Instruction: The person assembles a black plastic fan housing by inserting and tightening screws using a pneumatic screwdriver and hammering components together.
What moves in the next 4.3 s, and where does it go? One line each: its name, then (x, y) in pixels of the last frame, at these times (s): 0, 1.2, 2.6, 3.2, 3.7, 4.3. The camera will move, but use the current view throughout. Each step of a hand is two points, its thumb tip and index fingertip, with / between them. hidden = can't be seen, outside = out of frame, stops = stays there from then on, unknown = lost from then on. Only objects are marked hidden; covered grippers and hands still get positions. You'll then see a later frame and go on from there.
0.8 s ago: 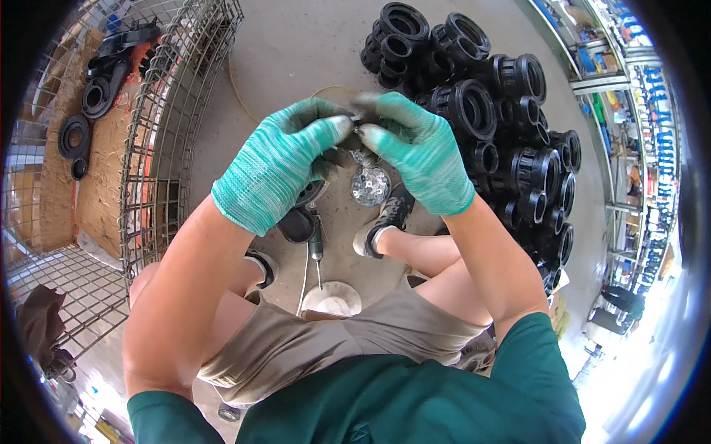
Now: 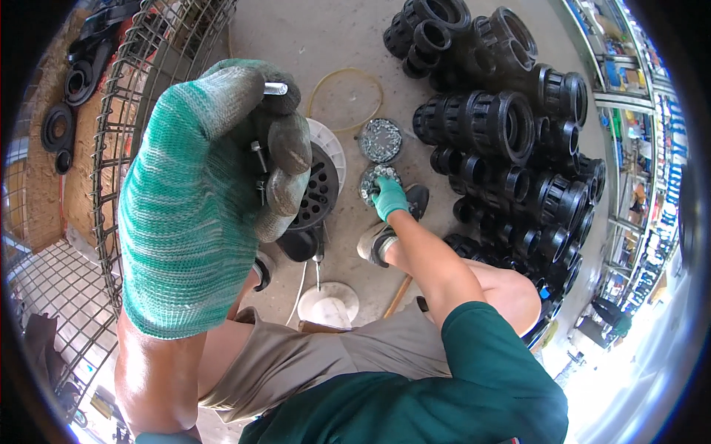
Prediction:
handful of silver screws: (260, 169) (273, 201) (272, 216) (341, 230) (364, 241) (355, 237)
single silver screw: (274, 89) (297, 113) (311, 119) (366, 188) hidden hidden
small silver washer: hidden hidden (418, 195) (431, 225) (379, 242) (366, 238)
left hand: (215, 67)/(276, 88) (235, 87)/(318, 110) (261, 115)/(330, 124) (363, 179)/(375, 196) (387, 193)/(413, 208) (383, 184)/(393, 200)
right hand: (377, 195)/(377, 181) (401, 178)/(394, 178) (428, 198)/(419, 186) (448, 225)/(428, 204) (430, 240)/(402, 216) (422, 186)/(417, 175)

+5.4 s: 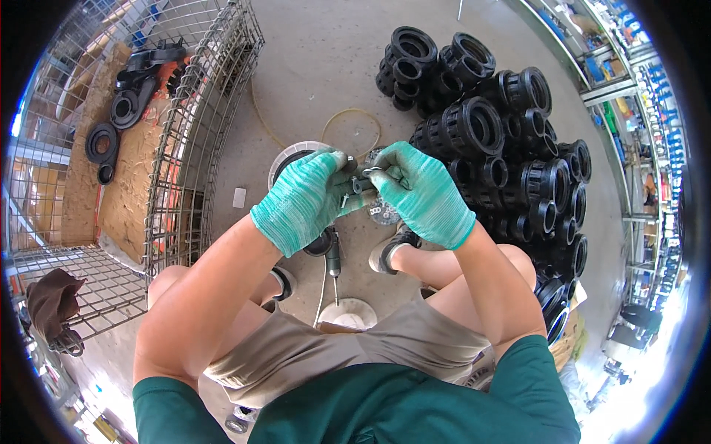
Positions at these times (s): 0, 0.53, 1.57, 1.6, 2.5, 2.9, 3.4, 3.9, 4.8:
single silver screw: (351, 159) (359, 161) (364, 155) (365, 155) (372, 148) (371, 156) (377, 164) (375, 181) (304, 133)
flat silver washer: (372, 170) (371, 175) (369, 154) (370, 154) (375, 145) (371, 152) (378, 164) (378, 181) (305, 133)
left hand: (340, 156)/(357, 160) (352, 155)/(364, 158) (359, 157)/(364, 159) (360, 157)/(365, 160) (369, 156)/(364, 162) (375, 168)/(364, 164) (379, 183)/(369, 176) (383, 195)/(373, 161) (299, 129)/(309, 111)
right hand: (373, 181)/(379, 171) (375, 184)/(379, 171) (378, 171)/(375, 152) (377, 171)/(375, 152) (379, 157)/(377, 141) (385, 164)/(375, 144) (393, 168)/(381, 150) (387, 166)/(365, 163) (358, 227)/(358, 228)

